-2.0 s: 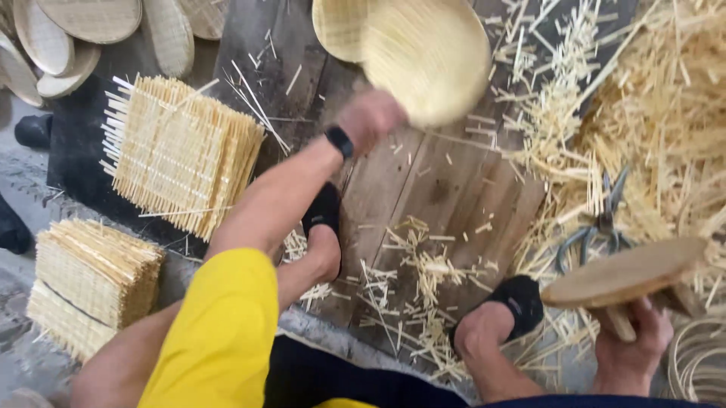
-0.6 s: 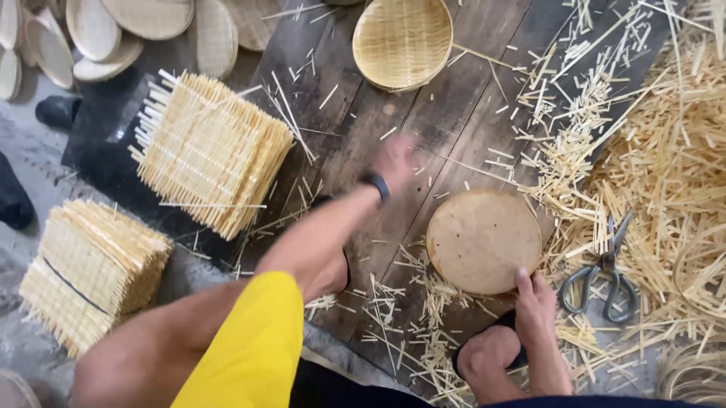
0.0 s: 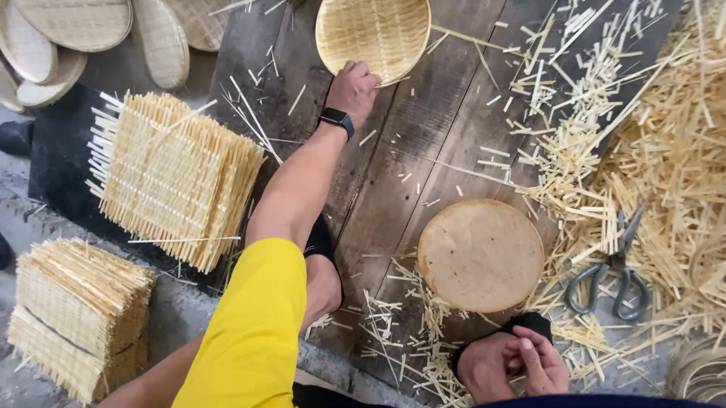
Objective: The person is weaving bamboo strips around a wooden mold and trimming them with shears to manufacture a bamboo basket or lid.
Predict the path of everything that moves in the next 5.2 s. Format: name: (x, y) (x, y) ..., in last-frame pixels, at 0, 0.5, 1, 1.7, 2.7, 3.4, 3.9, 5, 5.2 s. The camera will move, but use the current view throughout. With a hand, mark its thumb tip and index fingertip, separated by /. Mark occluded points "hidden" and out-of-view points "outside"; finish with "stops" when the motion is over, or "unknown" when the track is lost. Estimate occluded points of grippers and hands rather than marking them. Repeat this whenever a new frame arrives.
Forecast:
round woven bamboo tray: (373, 32) (384, 48) stops
woven bamboo mat: (168, 176) (168, 176) (160, 183) (192, 159) (195, 163) (500, 252) (493, 241) (503, 229) (501, 227)
left hand: (374, 89)/(377, 83) (294, 140)/(252, 67) (216, 192)/(195, 178) (259, 188)/(224, 156) (244, 193)/(217, 147) (441, 302)/(467, 292) (430, 220)/(420, 212) (439, 211)/(427, 207) (441, 213)/(430, 207)
right hand: (525, 342)/(518, 330) (532, 326)/(524, 318) (528, 314)/(522, 309) (534, 311)/(527, 307) (526, 304)/(521, 299) (552, 273)/(546, 261) (532, 266)/(542, 259) (548, 246)/(556, 252) (568, 249)/(570, 256)

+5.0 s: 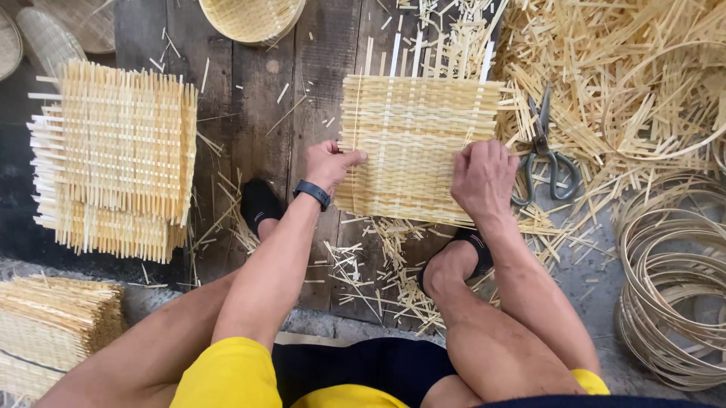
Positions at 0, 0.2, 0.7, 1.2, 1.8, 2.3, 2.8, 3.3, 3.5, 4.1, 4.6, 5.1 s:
woven bamboo mat: (417, 148) (418, 149) (414, 147) (424, 167) stops
thin bamboo hoop: (665, 101) (665, 101) (665, 101) (702, 104) (661, 323) outside (478, 233) (434, 238) (448, 202) (425, 180) (422, 164) (428, 169)
left hand: (363, 154)/(352, 153) (365, 154)/(354, 152) (363, 154)/(351, 147) (339, 134)/(293, 105) (552, 214)/(573, 206) (484, 152)/(455, 231) (349, 90)/(388, 103) (356, 112)/(364, 135) (352, 104)/(361, 129) (368, 134)/(369, 128) (371, 139)/(366, 132) (374, 142)/(369, 137)
right hand: (464, 155)/(472, 158) (485, 154)/(489, 160) (553, 157)/(558, 159) (633, 150)/(627, 153) outside (484, 237)/(486, 234) (462, 259)/(463, 258) (551, 167)/(529, 145) (596, 155)/(550, 153) (501, 162)/(508, 152) (482, 150)/(494, 143) (487, 153)/(496, 148)

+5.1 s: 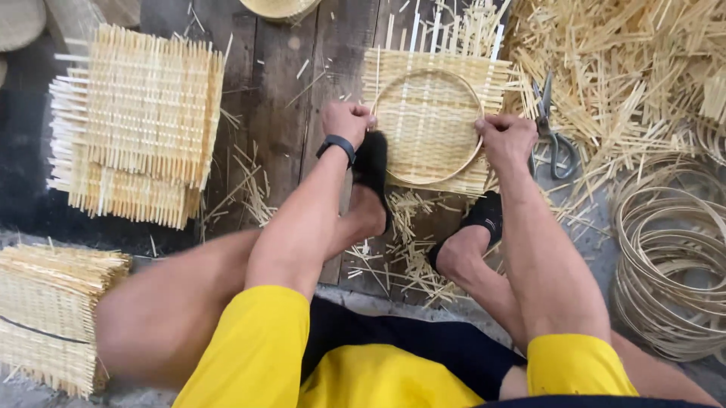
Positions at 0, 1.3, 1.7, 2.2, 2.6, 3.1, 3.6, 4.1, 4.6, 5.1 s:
round wooden mold: hidden hidden hidden hidden (437, 86) (434, 101) (426, 119) (429, 113) (442, 125) (436, 129)
woven bamboo mat: (433, 121) (455, 96) (439, 94) (435, 115) (450, 89) (450, 91) (438, 107) (440, 99) (453, 112) (450, 115)
thin bamboo hoop: (427, 127) (447, 113) (436, 119) (430, 128) hidden hidden hidden hidden hidden hidden
metal shears: (547, 133) (547, 133) (547, 133) (547, 133) (547, 133) (525, 142) (579, 140) (491, 136) (501, 139) (505, 145)
left hand: (372, 116)/(368, 111) (447, 57)/(447, 51) (438, 58)/(440, 60) (436, 61)/(424, 56) (424, 129)/(441, 121) (457, 129)/(419, 63) (419, 164)/(453, 98) (442, 138)/(425, 79) (431, 158)/(457, 97) (416, 156)/(459, 107)
right hand: (480, 121)/(489, 118) (409, 160)/(412, 121) (453, 70)/(459, 42) (530, 70)/(522, 47) (583, 163)/(583, 155) (509, 174)/(532, 162) (572, 160)/(537, 155) (468, 146)/(477, 167) (507, 163)/(524, 152) (516, 162)/(525, 161)

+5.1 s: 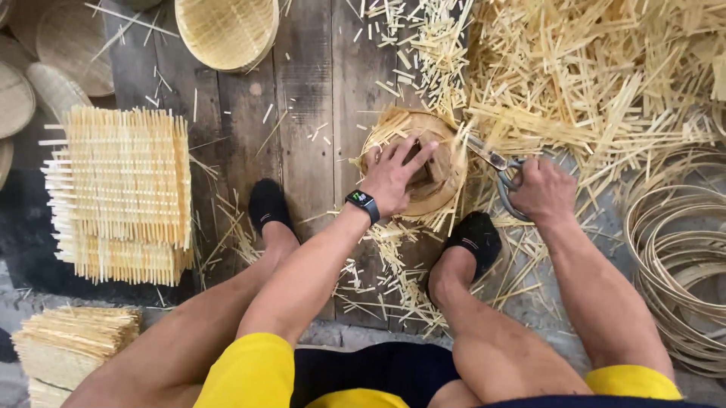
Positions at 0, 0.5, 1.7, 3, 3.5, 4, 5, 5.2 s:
metal shears: (499, 164) (496, 158) (513, 177) (490, 154) (493, 159) (478, 158) (470, 150) (496, 144)
left hand: (402, 190)/(435, 139) (442, 176)/(386, 122) (427, 194)/(407, 125) (427, 207)/(432, 151) (412, 197)/(383, 132) (394, 192)/(416, 146) (408, 209)/(414, 142) (400, 210)/(417, 147)
right hand: (517, 178)/(529, 174) (495, 176)/(530, 159) (510, 200)/(542, 185) (503, 171)/(514, 159) (509, 174)/(526, 166) (490, 171)/(522, 159) (484, 168)/(516, 158) (512, 165)/(532, 175)

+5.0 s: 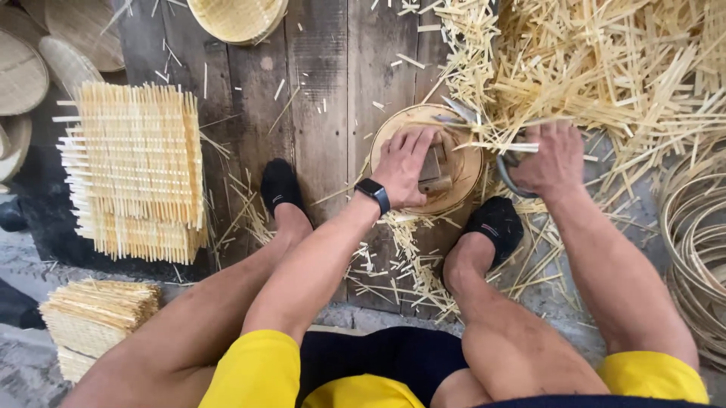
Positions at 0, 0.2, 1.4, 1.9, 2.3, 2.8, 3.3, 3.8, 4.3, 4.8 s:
round wooden mold: (427, 159) (422, 158) (422, 179) (425, 175) (425, 177) (432, 156) (437, 152) (451, 149) (486, 172) (543, 178)
woven bamboo mat: (427, 159) (422, 158) (423, 178) (426, 174) (425, 177) (431, 159) (435, 154) (439, 139) (408, 146) (385, 143)
metal shears: (490, 134) (518, 128) (597, 124) stops
left hand: (423, 196)/(430, 126) (415, 196)/(434, 131) (449, 126)/(443, 122) (424, 117)/(418, 118) (389, 146)/(382, 142) (392, 174)/(398, 175) (409, 191)/(415, 189) (417, 166)/(417, 138) (361, 116)/(373, 118) (450, 165)/(426, 131)
right hand: (505, 153)/(540, 142) (536, 150)/(557, 160) (472, 164)/(477, 167) (475, 169)/(484, 168) (479, 179)/(482, 178) (469, 185)/(465, 186) (468, 193)/(468, 189) (445, 173)/(463, 148) (518, 186)/(507, 191) (581, 201)/(556, 174)

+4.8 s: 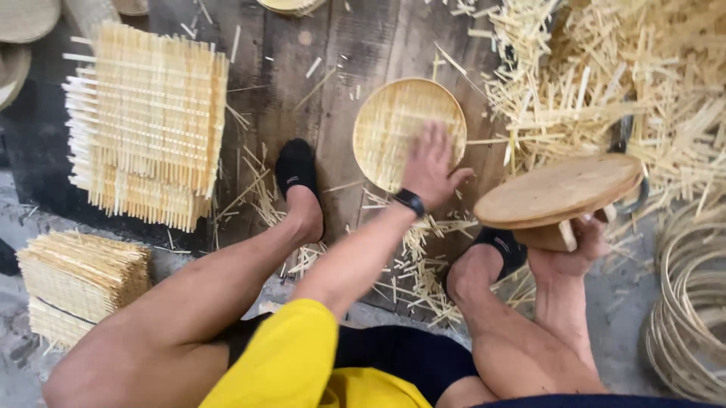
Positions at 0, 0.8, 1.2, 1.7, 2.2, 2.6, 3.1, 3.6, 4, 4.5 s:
round wooden mold: (558, 194) (546, 200) (496, 174) (445, 145) (439, 130) hidden hidden hidden hidden hidden
woven bamboo mat: (408, 135) outside outside stops
woven bamboo mat: (157, 108) (157, 108) (157, 108) (157, 108) (100, 93) (438, 131) (431, 131) (435, 136) stops
thin bamboo hoop: hidden hidden hidden hidden hidden hidden hidden outside (658, 122) (463, 175)
left hand: (467, 167)/(450, 130) outside (401, 94)/(399, 78) (269, 93)/(265, 75) (130, 105)/(112, 87) (403, 201)/(427, 183) (374, 132)/(367, 124) (356, 113)/(323, 90) (471, 133)/(492, 107) (455, 143)/(474, 107)
right hand: (595, 221)/(571, 191) (570, 214)/(569, 189) (539, 185)/(519, 164) (477, 168)/(470, 157) (493, 163)/(487, 164) (508, 144)/(499, 136) (478, 140)/(493, 140) (667, 270)/(725, 266) (640, 255)/(632, 249) (581, 199)/(654, 120)

